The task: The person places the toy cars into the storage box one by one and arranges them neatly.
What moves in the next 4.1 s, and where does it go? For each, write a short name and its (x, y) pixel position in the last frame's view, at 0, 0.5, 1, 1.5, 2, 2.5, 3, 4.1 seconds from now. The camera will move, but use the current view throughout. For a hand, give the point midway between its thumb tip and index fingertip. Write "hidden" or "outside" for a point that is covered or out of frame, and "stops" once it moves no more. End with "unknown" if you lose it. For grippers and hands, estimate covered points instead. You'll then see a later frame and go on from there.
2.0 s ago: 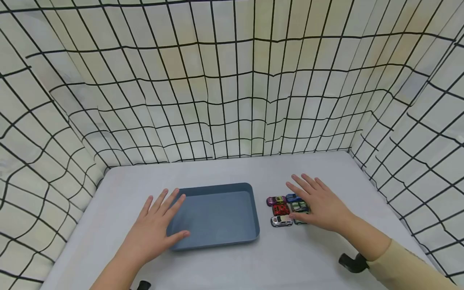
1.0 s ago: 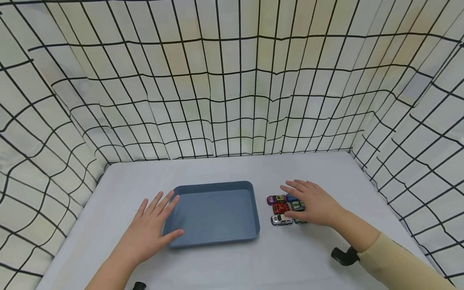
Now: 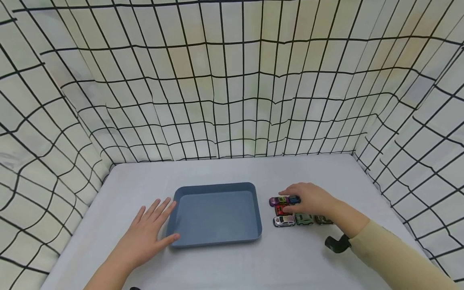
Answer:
purple toy car: (278, 201) (278, 201) (279, 200) (279, 200) (278, 198) (276, 193) (266, 193) (224, 206)
right hand: (272, 202) (271, 199) (269, 199) (269, 200) (269, 198) (266, 192) (256, 192) (215, 206)

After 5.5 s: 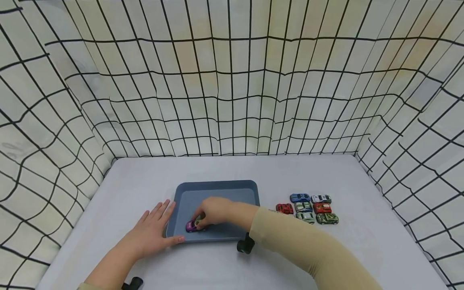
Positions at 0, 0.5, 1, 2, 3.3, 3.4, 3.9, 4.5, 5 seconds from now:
right hand: (186, 225) (183, 226) (180, 226) (193, 214) (260, 205) (264, 205) (272, 205) stops

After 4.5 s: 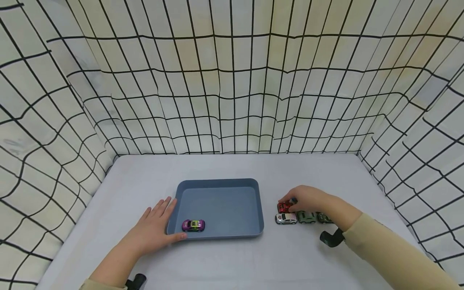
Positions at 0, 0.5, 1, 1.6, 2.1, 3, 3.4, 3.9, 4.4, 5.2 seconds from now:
red toy car: (286, 206) (286, 206) (285, 202) (281, 196) (272, 192) (230, 197) (213, 200) (200, 205) (197, 208) (196, 208)
right hand: (275, 207) (274, 206) (273, 202) (270, 195) (259, 191) (217, 196) (200, 199) (188, 204) (185, 206) (183, 204)

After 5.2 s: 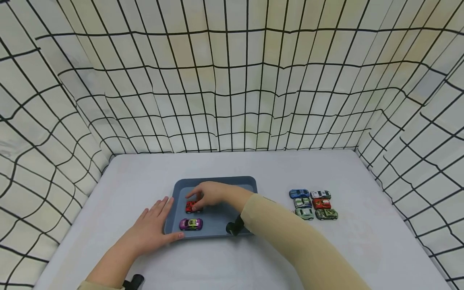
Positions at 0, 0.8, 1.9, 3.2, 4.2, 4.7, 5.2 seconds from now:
white toy car: (284, 216) (284, 216) (284, 216) (284, 216) (279, 201) (267, 189) (243, 186)
right hand: (181, 203) (194, 195) (259, 203) (275, 214) (269, 201) (257, 189) (234, 186)

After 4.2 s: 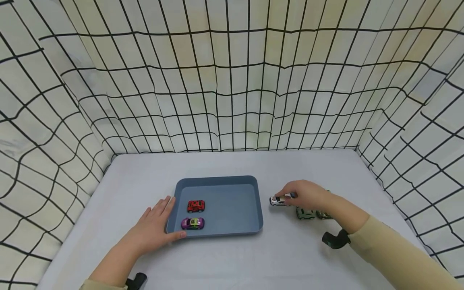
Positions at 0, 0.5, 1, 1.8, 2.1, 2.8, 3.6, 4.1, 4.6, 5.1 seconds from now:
white toy car: (280, 201) (268, 188) (244, 185) (209, 193) (205, 191) (198, 193) stops
right hand: (270, 200) (258, 188) (235, 185) (200, 191) (195, 190) (187, 192) (187, 190) (194, 187) (209, 182) (232, 181)

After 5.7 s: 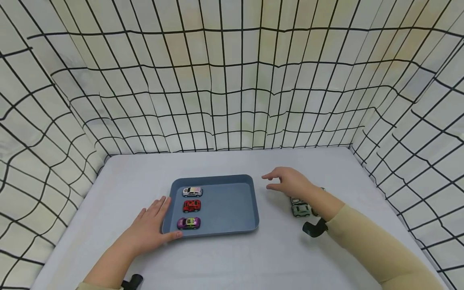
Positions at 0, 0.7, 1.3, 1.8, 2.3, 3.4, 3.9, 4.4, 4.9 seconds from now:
blue toy car: (296, 191) (296, 191) (295, 190) (295, 190) (294, 188) (270, 192) (248, 199) (229, 206) (221, 218)
right hand: (256, 183) (282, 186) (285, 189) (284, 189) (283, 187) (259, 191) (238, 198) (218, 204) (210, 216)

